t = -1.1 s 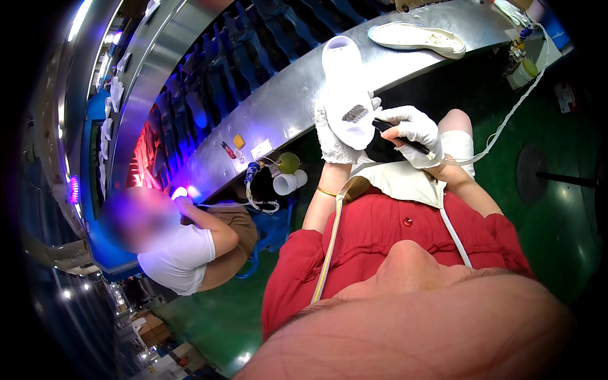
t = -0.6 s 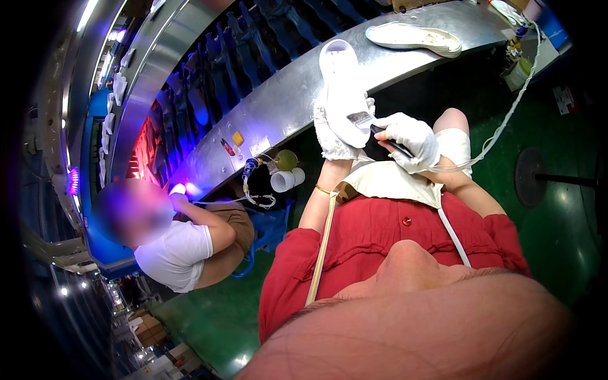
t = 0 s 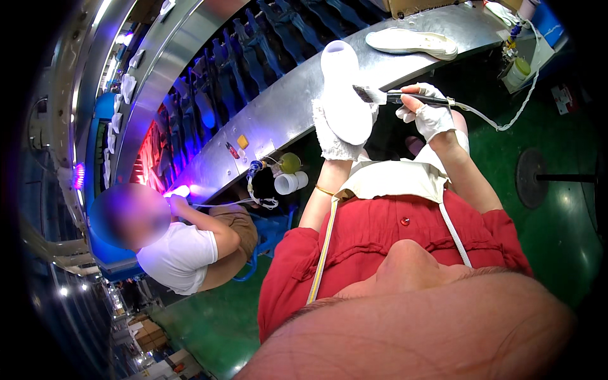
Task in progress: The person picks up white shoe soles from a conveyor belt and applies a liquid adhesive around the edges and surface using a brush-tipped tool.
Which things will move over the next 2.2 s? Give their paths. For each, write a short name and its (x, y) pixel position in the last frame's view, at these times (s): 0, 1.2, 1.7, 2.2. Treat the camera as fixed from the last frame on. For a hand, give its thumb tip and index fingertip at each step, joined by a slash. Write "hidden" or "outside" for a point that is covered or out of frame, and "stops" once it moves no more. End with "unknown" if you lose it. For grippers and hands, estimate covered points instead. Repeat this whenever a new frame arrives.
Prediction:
black-handled glue brush with tube: (401, 98) (389, 115) (391, 116) (420, 94)
right hand: (403, 97)/(403, 90) (389, 111)/(389, 107) (391, 116)/(390, 111) (427, 95)/(424, 88)

